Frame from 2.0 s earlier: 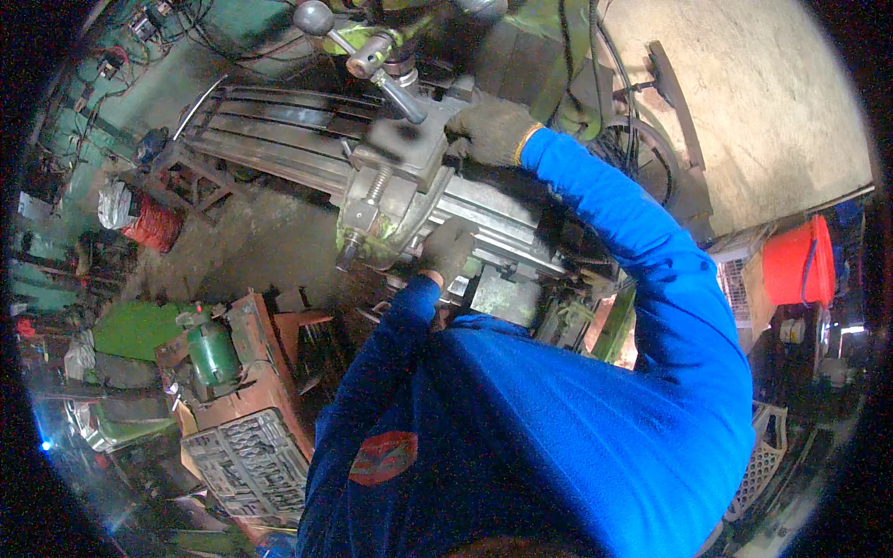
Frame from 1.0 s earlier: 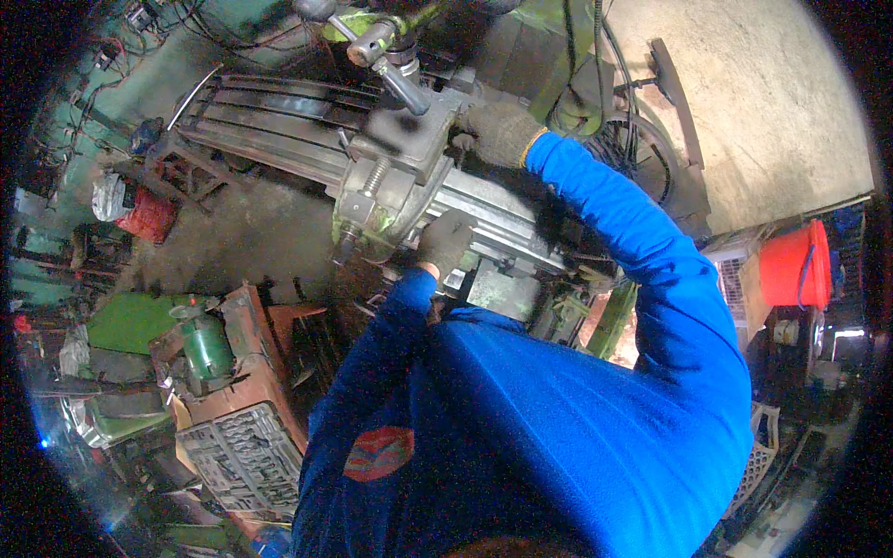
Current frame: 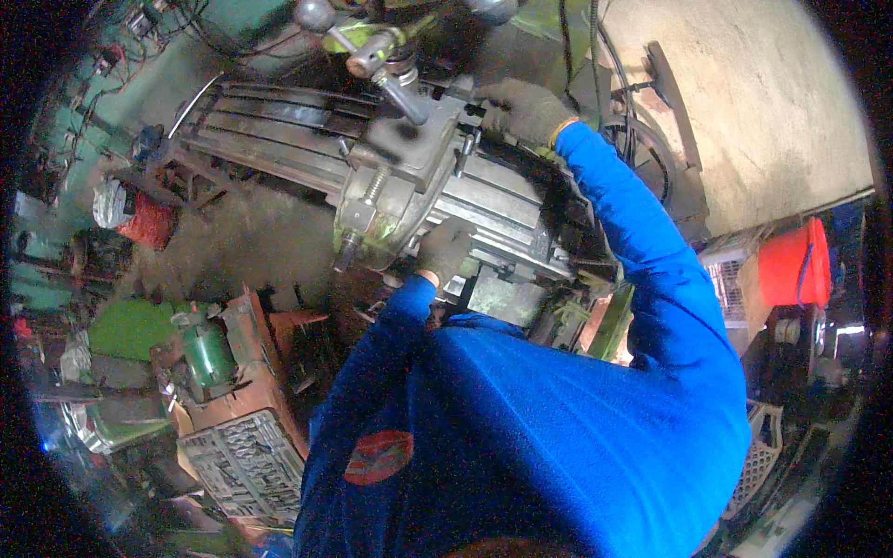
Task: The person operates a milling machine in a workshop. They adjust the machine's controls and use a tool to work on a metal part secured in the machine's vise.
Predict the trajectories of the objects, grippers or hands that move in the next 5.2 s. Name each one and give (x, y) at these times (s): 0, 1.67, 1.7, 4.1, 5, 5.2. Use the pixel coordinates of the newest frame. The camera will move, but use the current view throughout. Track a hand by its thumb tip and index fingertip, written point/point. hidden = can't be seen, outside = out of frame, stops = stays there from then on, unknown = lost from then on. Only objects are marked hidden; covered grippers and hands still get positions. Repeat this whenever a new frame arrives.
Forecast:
left hand: (465, 238)/(471, 233) (471, 264)/(463, 266) (471, 264)/(463, 266) (448, 305)/(443, 292) (474, 274)/(474, 255) (461, 276)/(462, 260)
right hand: (481, 122)/(478, 102) (489, 137)/(477, 126) (488, 136)/(477, 124) (474, 295)/(470, 284) (482, 232)/(482, 218) (502, 216)/(506, 200)

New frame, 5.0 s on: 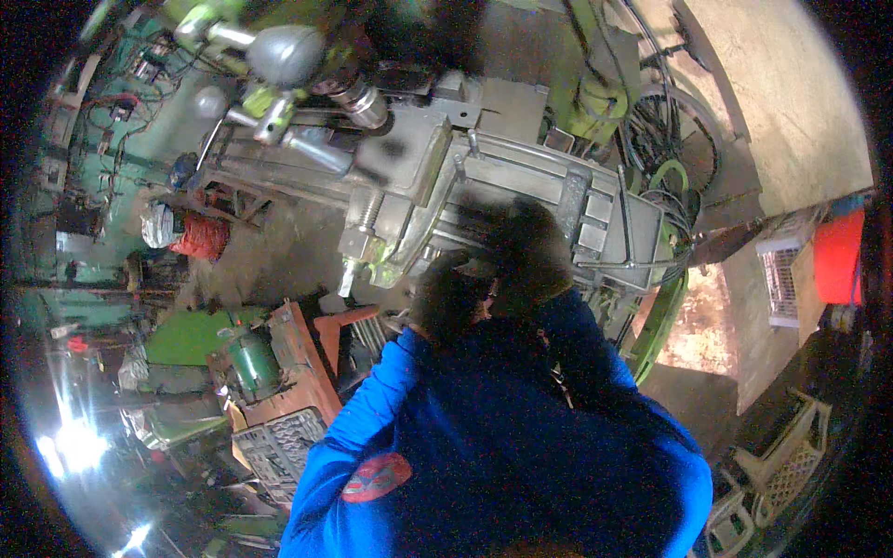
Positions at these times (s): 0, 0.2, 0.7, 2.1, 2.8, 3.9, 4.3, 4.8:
small metal clamp washer: hidden hidden hidden (475, 240) hidden (476, 128) (488, 135) (486, 146)
left hand: (484, 286)/(484, 266) (475, 286)/(476, 269) (468, 281)/(469, 266) (452, 245)/(462, 227) (471, 252)/(477, 251) (463, 239)/(465, 230) (474, 241)/(466, 239) (463, 259)/(461, 239)
right hand: (497, 236)/(497, 220) (510, 221)/(515, 201) (476, 293)/(474, 262) (490, 257)/(489, 230) (505, 247)/(493, 257) (489, 138)/(489, 121) (496, 148)/(498, 137) (492, 160)/(499, 148)

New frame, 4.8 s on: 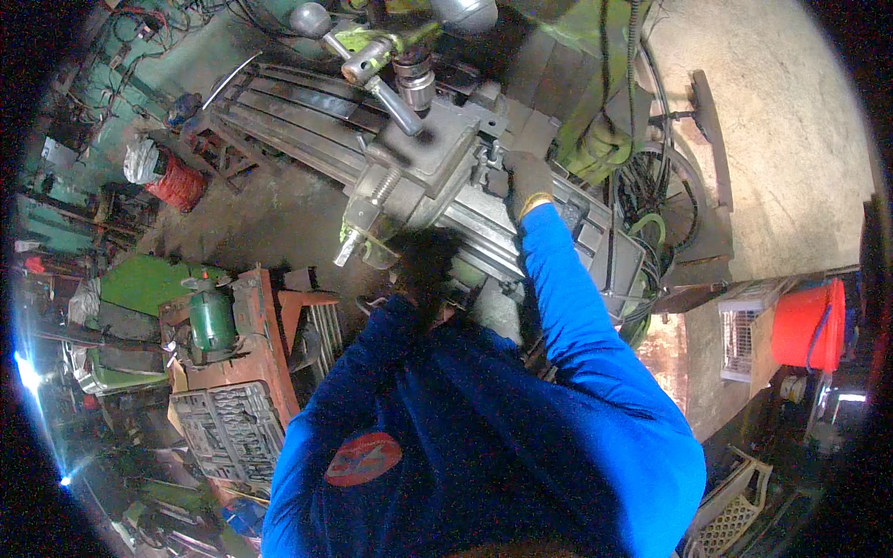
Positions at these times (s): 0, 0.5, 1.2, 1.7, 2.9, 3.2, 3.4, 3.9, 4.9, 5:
small metal clamp washer: (495, 159) (485, 158) (487, 160) (483, 163) (472, 161) (476, 160) (470, 159) (476, 159) (497, 160) (491, 160)
left hand: (451, 259)/(453, 240) (451, 269)/(449, 235) (451, 244)/(454, 220) (455, 177)/(460, 144) (479, 194)/(474, 145) (477, 188)/(473, 140) (471, 199)/(462, 160) (471, 193)/(456, 186) (475, 212)/(466, 206) (463, 211)/(456, 209)

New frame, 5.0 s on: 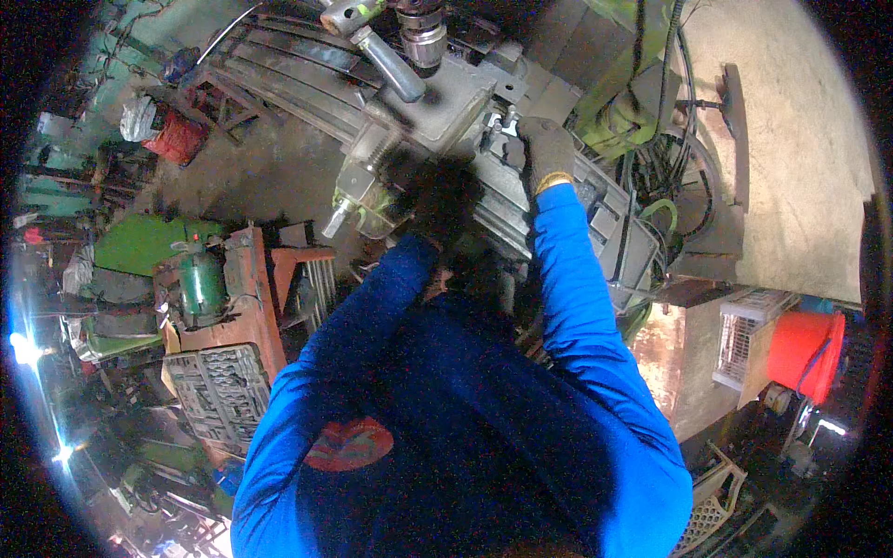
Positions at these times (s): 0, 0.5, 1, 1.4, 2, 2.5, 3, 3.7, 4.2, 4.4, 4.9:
small metal clamp washer: (508, 127) (509, 124) (513, 124) (519, 114) (500, 129) (487, 142) stops
left hand: (473, 177)/(466, 173) (478, 191)/(471, 191) (475, 191)/(473, 186) (470, 185)/(466, 186) (474, 182)/(470, 181) (462, 172)/(456, 173) (478, 172)/(477, 135) (489, 178)/(476, 177) (487, 174)/(472, 172) (485, 177)/(469, 175) (492, 174)/(480, 174)
right hand: (522, 135)/(521, 131) (520, 126)/(515, 124) (525, 135)/(522, 126) (536, 114)/(530, 109) (521, 146)/(522, 130) (502, 152)/(509, 153) (491, 169)/(503, 153) (504, 153)/(508, 146) stops

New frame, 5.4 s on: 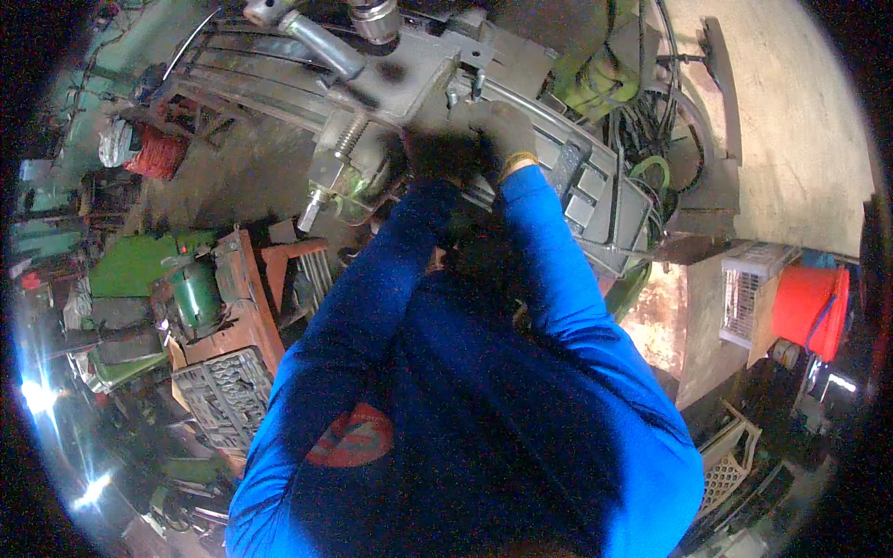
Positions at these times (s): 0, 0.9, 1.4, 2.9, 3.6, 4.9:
small metal clamp washer: (464, 107) (463, 87) hidden (449, 240) (493, 109) hidden
left hand: (469, 134)/(460, 134) (465, 106)/(459, 102) (464, 142)/(456, 139) (415, 236)/(421, 219) (476, 129)/(479, 136) (476, 115)/(484, 125)
right hand: (453, 122)/(469, 118) (464, 97)/(463, 71) (454, 94)/(464, 82) (451, 251)/(449, 227) (504, 120)/(498, 119) (497, 127)/(493, 121)

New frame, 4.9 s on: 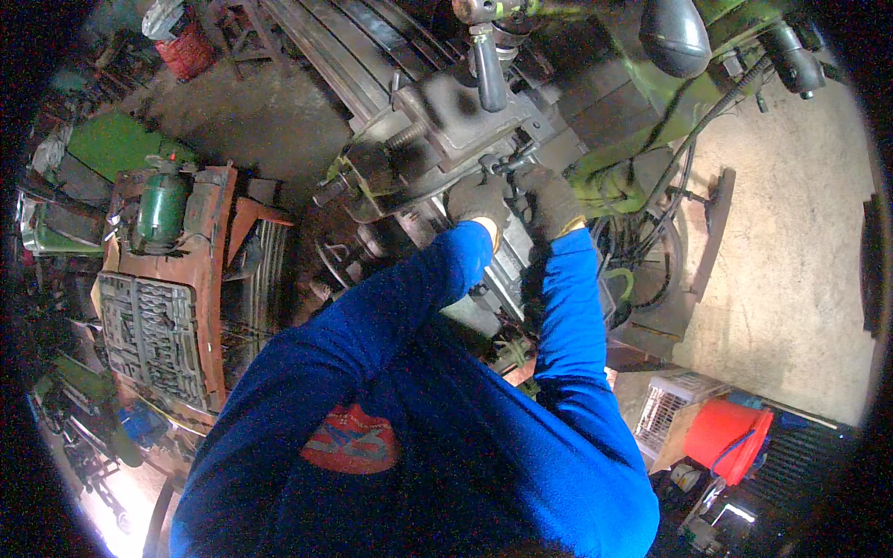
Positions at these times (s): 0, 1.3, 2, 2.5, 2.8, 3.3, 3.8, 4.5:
left hand: (504, 175)/(506, 187) (501, 173)/(505, 181) (501, 170)/(504, 176) (504, 171)/(505, 175) (501, 178)/(499, 176) (503, 177)/(496, 154) stops
right hand: (517, 193)/(516, 187) (517, 159)/(509, 145) (513, 162)/(514, 135) (517, 159)/(515, 136) (515, 157)/(514, 133) (513, 157)/(514, 129) (512, 157)/(514, 127) (515, 165)/(520, 142)

